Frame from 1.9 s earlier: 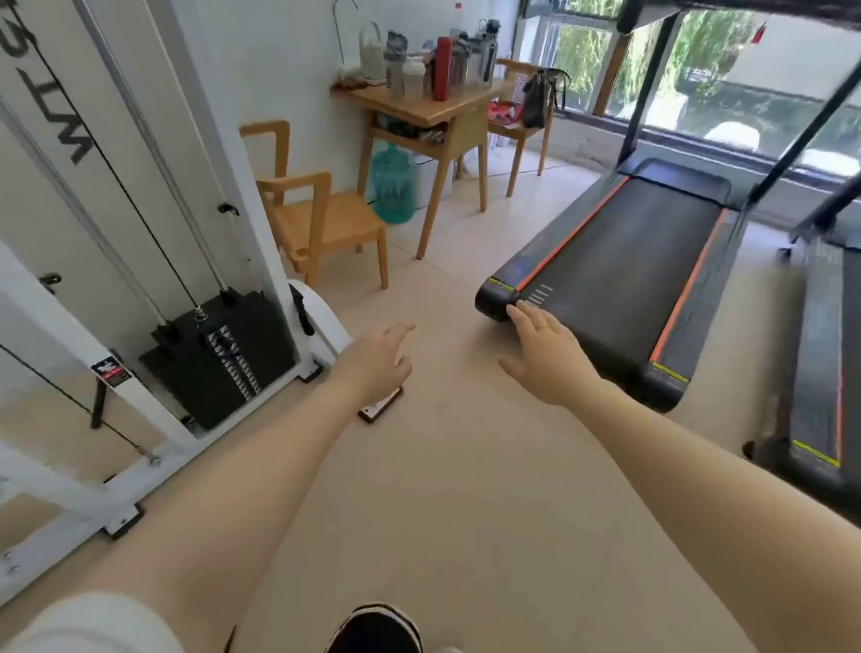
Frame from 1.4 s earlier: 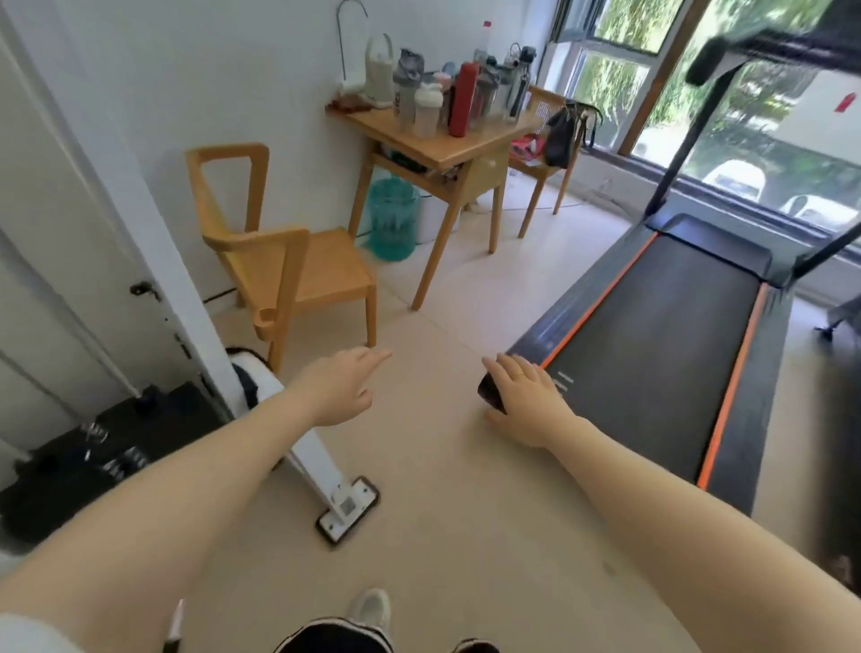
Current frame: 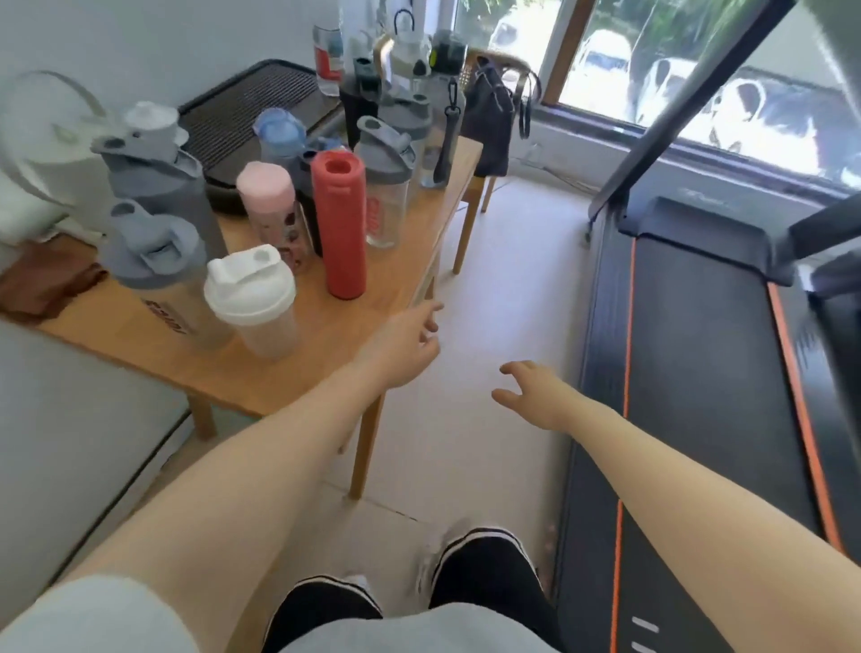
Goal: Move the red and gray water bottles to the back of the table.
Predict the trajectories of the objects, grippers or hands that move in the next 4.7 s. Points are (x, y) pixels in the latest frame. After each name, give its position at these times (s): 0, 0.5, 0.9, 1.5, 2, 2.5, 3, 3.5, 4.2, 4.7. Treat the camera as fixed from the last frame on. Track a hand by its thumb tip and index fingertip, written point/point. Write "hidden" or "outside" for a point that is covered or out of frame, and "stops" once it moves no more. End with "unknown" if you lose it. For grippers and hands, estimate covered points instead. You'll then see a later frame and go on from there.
red thermos bottle: (342, 224) (342, 224) (342, 224) (342, 224) (342, 224) (342, 224) (341, 225) (390, 265) outside outside
smoky gray DODGE bottle: (441, 113) (441, 113) (441, 113) (441, 113) (441, 113) (442, 114) (452, 83) (423, 159) (44, 31) outside
left hand: (437, 333)/(443, 297) (517, 178)/(516, 156) (500, 54)/(500, 37) (446, 52)/(417, 33) (447, 103)/(424, 73) (451, 99)/(429, 73) (364, 191)/(323, 238) (406, 224)/(365, 237) (5, 164)/outside outside
right hand: (493, 387)/(502, 363) (539, 207)/(541, 200) (498, 86)/(485, 87) (470, 40)/(436, 18) (460, 73)/(446, 33) (474, 113)/(427, 89) (473, 53)/(430, 33) (445, 138)/(382, 106) outside outside

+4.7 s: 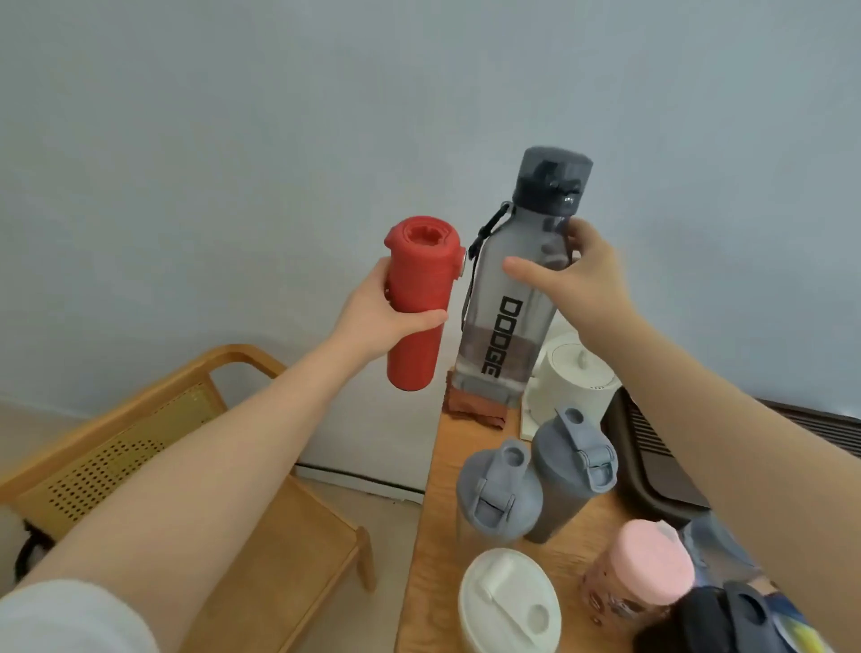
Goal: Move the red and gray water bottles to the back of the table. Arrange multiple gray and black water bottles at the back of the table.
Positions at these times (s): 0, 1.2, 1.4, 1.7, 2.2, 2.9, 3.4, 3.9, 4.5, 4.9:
red thermos bottle: (420, 302) (463, 374) (464, 373) (468, 378) (471, 380) (470, 367) stops
smoky gray DODGE bottle: (517, 280) (496, 366) (496, 366) (502, 364) (512, 372) (517, 362) stops
clear shaker with gray lid and dark lettering: (495, 501) (495, 501) (495, 501) (495, 501) (495, 501) (495, 501) (509, 493) (473, 437) (467, 427) (513, 444)
dark gray shaker bottle: (568, 471) (568, 471) (568, 471) (568, 471) (568, 471) (568, 471) (567, 481) (551, 450) (523, 425) (595, 428)
left hand: (447, 314)/(422, 264) (468, 390)/(466, 349) (470, 388)/(467, 346) (464, 405)/(460, 366) (466, 413)/(462, 371) (532, 466)/(529, 412) (533, 536)/(521, 424) (496, 452)/(468, 366) (488, 436)/(468, 360) (534, 461)/(520, 376)
right hand: (501, 259)/(537, 224) (507, 365)/(509, 311) (510, 360)/(512, 311) (511, 373)/(543, 311) (521, 388)/(531, 354) (568, 417)/(565, 378) (557, 498)/(573, 399) (535, 446)/(561, 366) (515, 440)/(538, 364) (584, 432)/(622, 366)

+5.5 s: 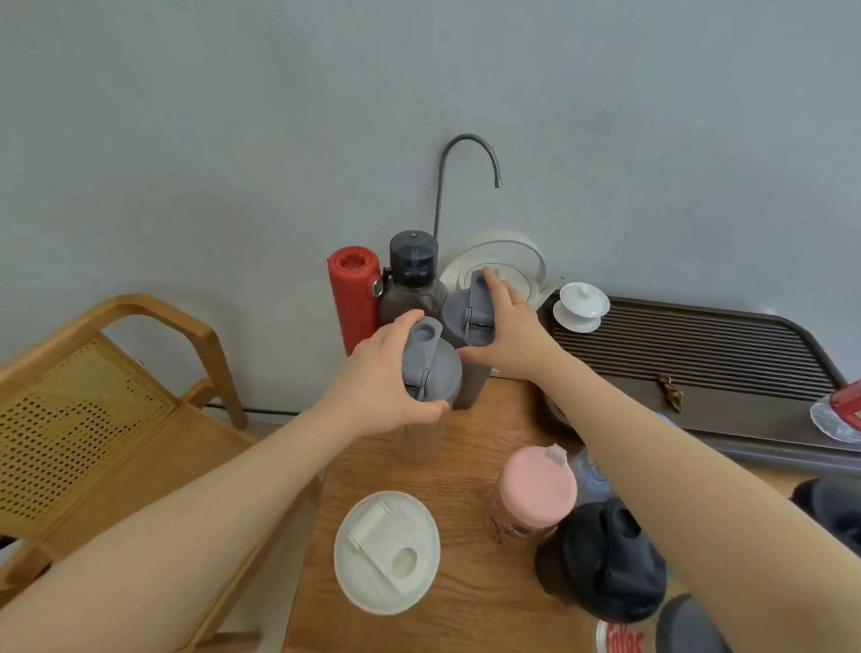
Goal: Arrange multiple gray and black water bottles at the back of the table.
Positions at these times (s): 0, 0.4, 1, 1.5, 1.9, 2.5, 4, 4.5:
clear shaker with gray lid and dark lettering: (425, 384) (484, 363) (513, 403) (532, 375) (526, 384) (411, 404) (361, 355) (361, 355)
dark gray shaker bottle: (470, 337) (456, 316) (456, 316) (479, 334) (476, 340) (477, 326) stops
small black shaker bottle: (600, 560) (600, 560) (600, 560) (600, 560) (600, 560) (600, 560) (600, 560) (574, 574)
left hand: (451, 403)/(427, 307) (506, 415)/(482, 288) (436, 375)/(453, 322) (438, 369)/(472, 330) (431, 360)/(463, 338) (388, 387)/(396, 327) (531, 482)/(533, 442) outside/(447, 527)
right hand: (452, 348)/(483, 267) (457, 386)/(484, 292) (506, 400)/(520, 332) (540, 360)/(554, 299) (525, 400)/(524, 321) (390, 414)/(402, 325) (603, 624)/(580, 477) (601, 637)/(557, 516)

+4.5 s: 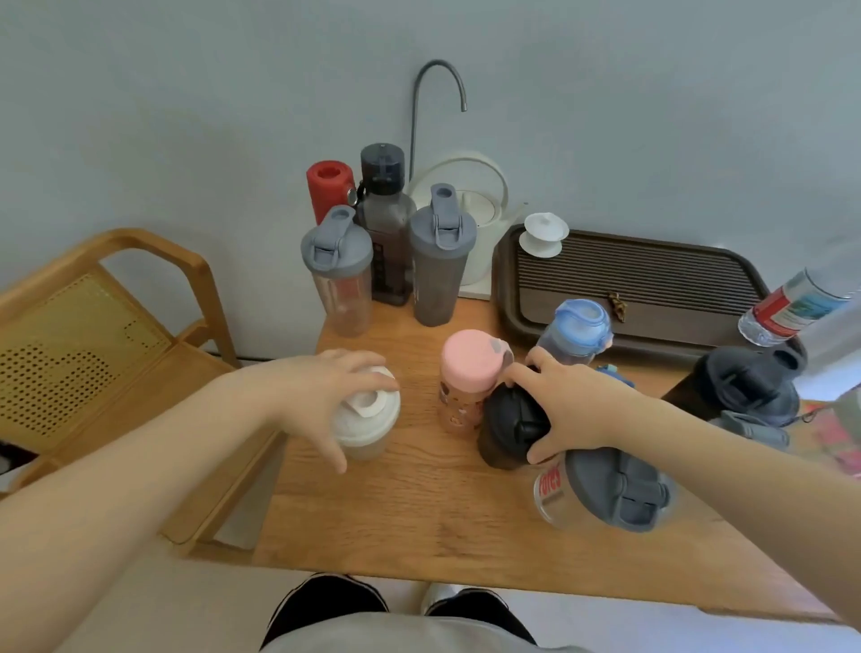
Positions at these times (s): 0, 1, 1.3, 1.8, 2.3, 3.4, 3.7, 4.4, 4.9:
white-lidded shaker cup: (363, 417) (325, 419) (311, 379) (318, 339) (370, 296) (451, 311) (457, 311) (434, 307) (443, 296)
small black shaker bottle: (511, 425) (388, 425) (373, 414) (382, 320) hidden (396, 307) (408, 309) (374, 294) (362, 302)
left hand: (350, 467)/(404, 380) (307, 477)/(353, 366) (307, 413)/(325, 316) (324, 365)/(331, 269) (383, 329)/(374, 227) (411, 311)/(392, 283) (423, 308)/(421, 255) (333, 289)/(342, 217) (335, 288)/(356, 219)
right hand: (524, 455)/(497, 375) (380, 470)/(385, 354) (367, 440)/(365, 343) (360, 321)/(397, 253) (375, 261)/(374, 246) (446, 320)/(467, 270) (453, 322)/(462, 263) (410, 271)/(453, 253) (362, 319)/(375, 244)

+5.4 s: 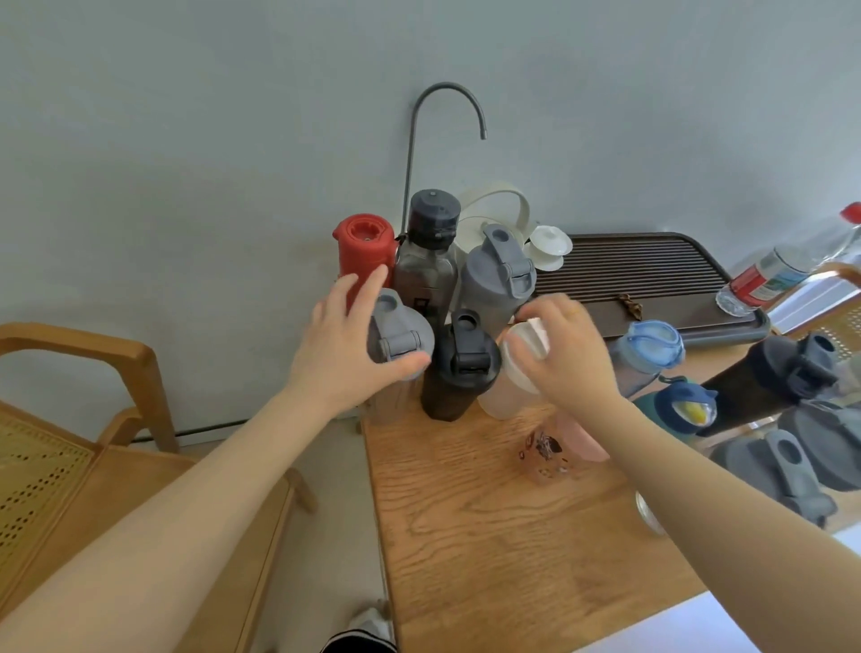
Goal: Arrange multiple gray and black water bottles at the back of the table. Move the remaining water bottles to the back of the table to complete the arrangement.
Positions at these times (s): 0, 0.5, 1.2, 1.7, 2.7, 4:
clear shaker with gray lid and dark lettering: (396, 350) (378, 359) (385, 349) stops
white-lidded shaker cup: (518, 369) (515, 357) (544, 349) stops
small black shaker bottle: (459, 366) (459, 366) (438, 365) (456, 357) stops
clear Foyes shaker with gray lid: (760, 478) (760, 478) (760, 478) (760, 478) (778, 494) (753, 465)
clear shaker with gray flip lid: (821, 442) (821, 442) (821, 442) (821, 442) (824, 459) outside
left hand: (428, 351)/(379, 257) (399, 264)/(359, 202) (396, 385)/(370, 298) (425, 372)/(373, 281) outside/(796, 419) outside/(854, 414)
right hand: (500, 334)/(518, 313) (499, 344)/(545, 312) (462, 409)/(452, 325) (468, 367)/(477, 314) (844, 436)/(832, 396) outside

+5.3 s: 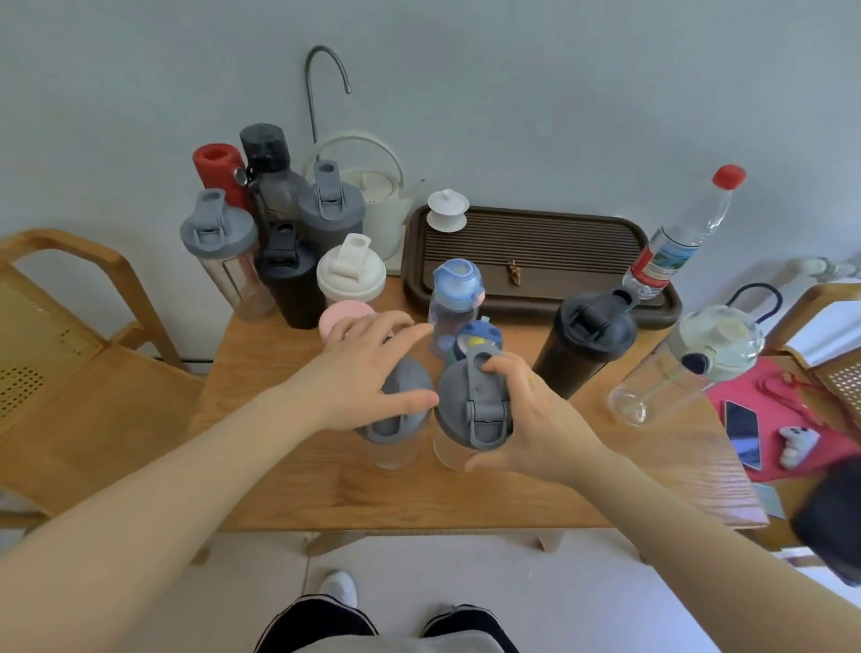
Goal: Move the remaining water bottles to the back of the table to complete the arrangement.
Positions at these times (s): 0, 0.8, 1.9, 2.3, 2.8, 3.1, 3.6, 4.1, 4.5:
white-lidded shaker cup: (351, 273) (351, 273) (351, 273) (351, 273) (351, 273) (351, 273) (352, 271) (361, 295) (350, 294)
clear Foyes shaker with gray lid: (394, 408) (384, 412) (400, 411) (403, 394) (424, 297) (415, 296) (408, 285) stops
clear shaker with gray flip lid: (471, 411) (480, 410) (468, 403) (478, 313) (462, 144) (429, 157) (389, 203) (387, 219) (388, 225)
light blue kids' bottle: (455, 299) (465, 314) (504, 339) stops
teal kids' bottle with blue lid: (475, 342) (469, 359) (555, 420) stops
left hand: (436, 394)/(435, 317) (459, 311)/(494, 281) (406, 447)/(427, 369) (379, 412)/(430, 339) (404, 304)/(453, 248) (395, 308)/(444, 264) (338, 257)/(352, 232) (341, 324)/(355, 270) (347, 299)/(369, 251)
right hand: (460, 467)/(477, 359) (509, 357)/(468, 332) (463, 449)/(462, 334) (479, 320)/(507, 224) (460, 138)/(497, 62) (419, 156)/(443, 92) (378, 214)/(390, 157) (384, 244)/(380, 178) (391, 250)/(383, 184)

